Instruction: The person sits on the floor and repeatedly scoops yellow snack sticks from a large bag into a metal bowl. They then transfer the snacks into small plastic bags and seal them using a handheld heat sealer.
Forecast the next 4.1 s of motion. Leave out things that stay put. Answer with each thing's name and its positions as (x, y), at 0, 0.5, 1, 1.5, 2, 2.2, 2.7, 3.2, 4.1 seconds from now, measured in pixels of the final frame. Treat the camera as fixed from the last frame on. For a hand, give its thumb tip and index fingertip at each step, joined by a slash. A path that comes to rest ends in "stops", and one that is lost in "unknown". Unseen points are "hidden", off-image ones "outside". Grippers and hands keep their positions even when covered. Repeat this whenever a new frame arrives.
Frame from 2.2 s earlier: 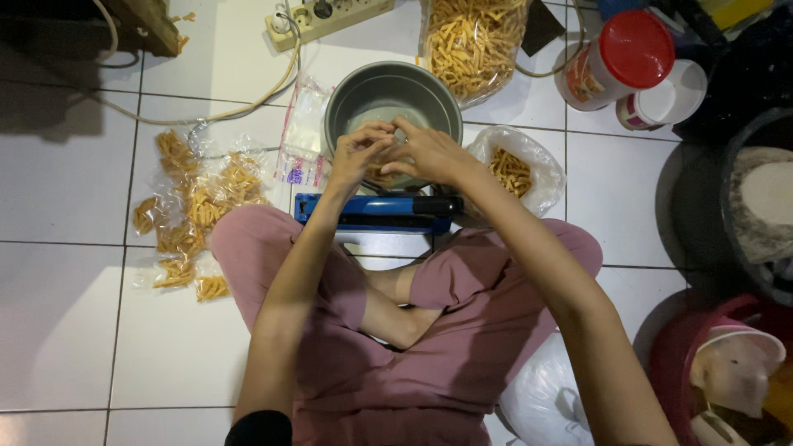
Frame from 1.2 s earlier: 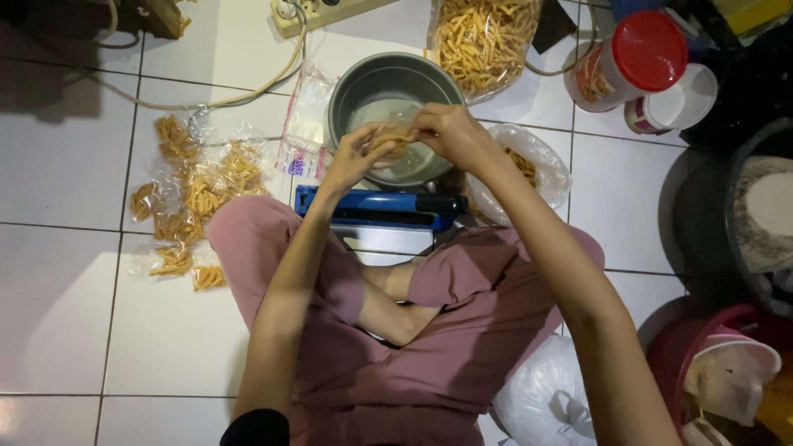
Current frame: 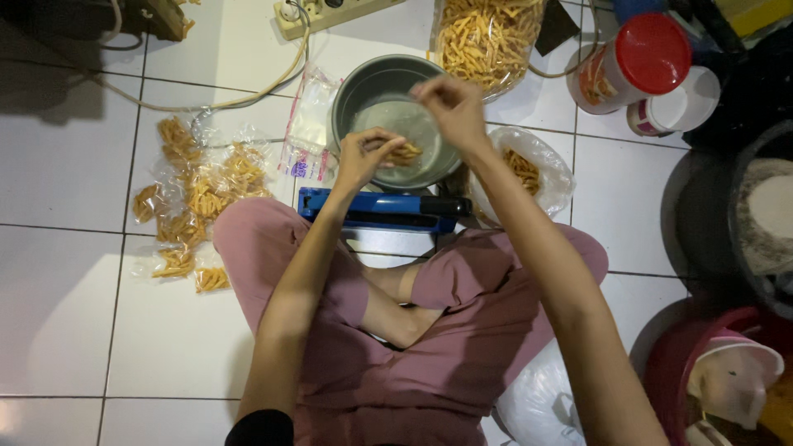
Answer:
small clear plastic snack bag: (401, 150) (400, 144) (397, 147) (399, 141) (405, 276) (397, 275) (386, 248) (368, 231) (358, 224)
left hand: (404, 143)/(403, 140) (405, 135)/(400, 131) (398, 137)/(395, 134) (405, 125)/(401, 121) (420, 284)/(404, 263) (403, 269)/(393, 260) (391, 238)/(382, 238) (371, 223)/(363, 225) (367, 215)/(353, 214)
right hand: (421, 96)/(418, 97) (396, 103)/(399, 105) (397, 141)/(403, 117) (405, 134)/(410, 125) (415, 267)/(423, 266) (402, 266)/(406, 262) (392, 226)/(399, 231) (452, 183)/(459, 186) (427, 189)/(437, 195)

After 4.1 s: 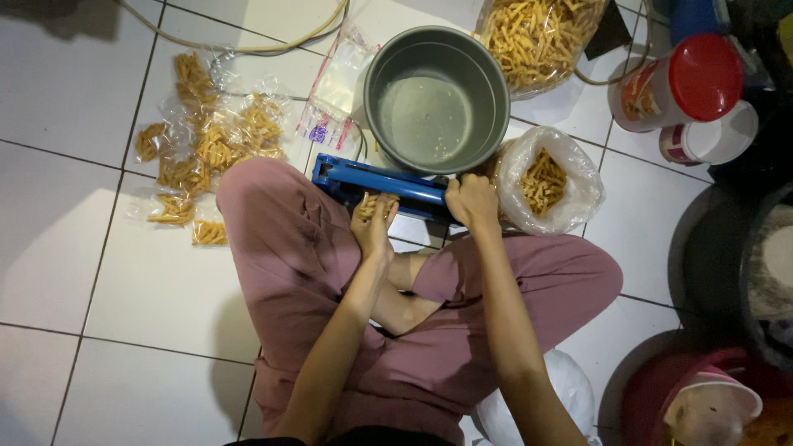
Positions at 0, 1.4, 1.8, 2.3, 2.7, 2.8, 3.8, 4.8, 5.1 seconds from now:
left hand: (385, 198)/(370, 194) (386, 198)/(368, 194) (369, 205)/(366, 202) (384, 197)/(368, 196) (375, 195)/(367, 195) (374, 195)/(366, 195) (373, 195)/(371, 195) (385, 196)/(372, 201) (385, 196)/(371, 202)

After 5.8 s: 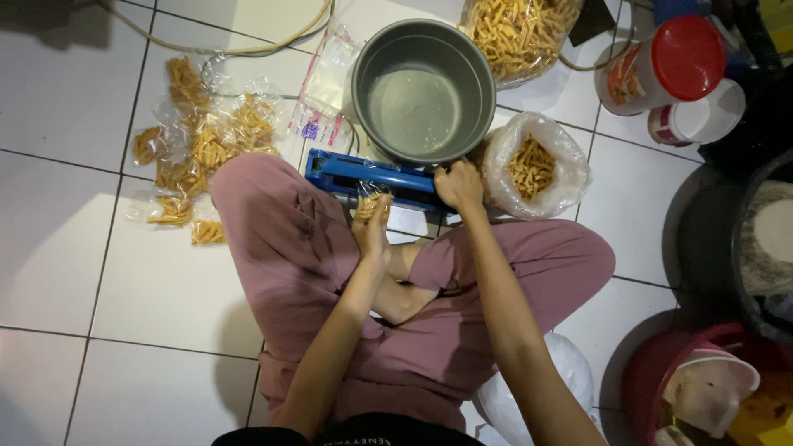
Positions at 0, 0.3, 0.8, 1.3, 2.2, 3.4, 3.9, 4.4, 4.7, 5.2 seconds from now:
small clear plastic snack bag: (370, 203) (372, 204) (373, 205) (373, 205) (302, 188) hidden hidden hidden hidden hidden
handful of yellow snack sticks: hidden hidden hidden hidden hidden hidden (519, 162) (540, 166) (545, 161) (557, 166)
left hand: (385, 197)/(366, 194) (384, 196)/(363, 196) (375, 193)/(365, 195) (371, 191)/(370, 194) (313, 187)/(311, 189) (517, 149)/(504, 143) (508, 166)/(521, 147) (466, 105)/(472, 88) (321, 56)/(323, 54) (322, 107)/(308, 91)
right hand: (440, 168)/(449, 175) (439, 169)/(448, 176) (438, 172)/(448, 175) (441, 170)/(450, 173) (509, 159)/(489, 146) (507, 185)/(526, 156) (507, 185)/(520, 167) (531, 171)/(540, 155) (540, 169)/(545, 158) (552, 169)/(556, 161)

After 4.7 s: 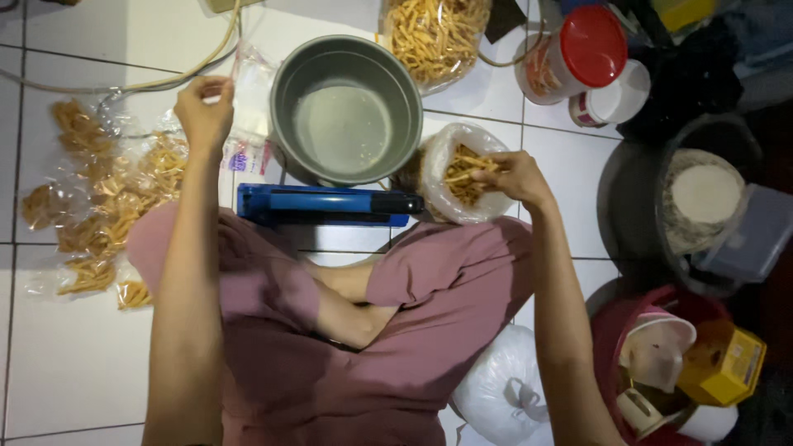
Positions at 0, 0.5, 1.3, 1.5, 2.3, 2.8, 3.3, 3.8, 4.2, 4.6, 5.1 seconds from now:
handful of yellow snack sticks: (475, 167) (486, 171) (489, 173) (455, 137) (339, 151) stops
small clear plastic snack bag: hidden hidden hidden hidden hidden hidden (269, 114) (314, 113) (313, 91) (319, 108) (331, 125)
left hand: (226, 85)/(229, 82) (242, 134)/(224, 120) (232, 135)/(223, 129) (251, 137)/(217, 128) (264, 123)/(265, 104) (265, 123)/(263, 124) (268, 97)/(261, 98) (330, 129)/(317, 107) (304, 110)/(295, 109) (312, 122)/(299, 125) (328, 137)/(319, 127)
right hand: (471, 176)/(475, 162) (481, 175)/(485, 166) (489, 172)/(490, 166) (450, 145)/(451, 134) (352, 147)/(347, 123) (352, 149)/(347, 125) (304, 148)/(297, 95) (313, 126)/(322, 121) (330, 111)/(342, 120) (342, 121)/(344, 110) (342, 127)/(349, 102)

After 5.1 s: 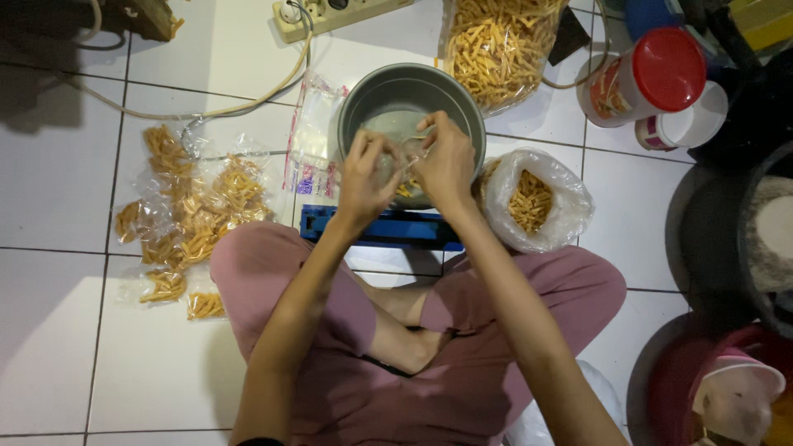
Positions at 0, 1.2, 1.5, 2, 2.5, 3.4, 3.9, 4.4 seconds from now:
handful of yellow snack sticks: (406, 187) (406, 187) (406, 187) (406, 187) (412, 172) (409, 174) (410, 174) (405, 169)
left hand: (401, 167)/(395, 159) (388, 166)/(389, 171) (397, 172)/(399, 174) (386, 167)/(390, 168) (385, 167)/(388, 174) (383, 169)/(397, 166) (386, 165)/(397, 164) (394, 174)/(403, 172)
right hand: (411, 156)/(422, 132) (437, 150)/(443, 148) (429, 157)/(425, 152) (417, 134)/(414, 128) (418, 164)/(421, 159) (427, 151)/(426, 143) (421, 178)/(423, 169) (407, 165)/(403, 167)

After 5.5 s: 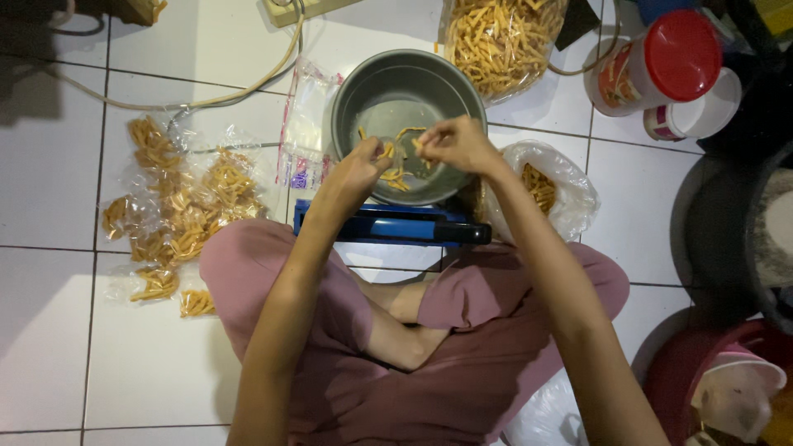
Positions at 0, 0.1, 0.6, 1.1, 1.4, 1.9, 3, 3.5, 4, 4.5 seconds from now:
handful of yellow snack sticks: (410, 159) (411, 156) (403, 162) (394, 161) (391, 161) (400, 154) (393, 149) (376, 148) (377, 149) (392, 146)
right hand: (423, 159)/(420, 148) (420, 158)/(416, 142) (399, 145)/(396, 150) (405, 145)/(398, 140) (400, 192)/(396, 157) (423, 160)/(425, 148) (416, 147)/(398, 124) (417, 161)/(417, 141) (427, 149)/(430, 144) (415, 131)/(417, 136)

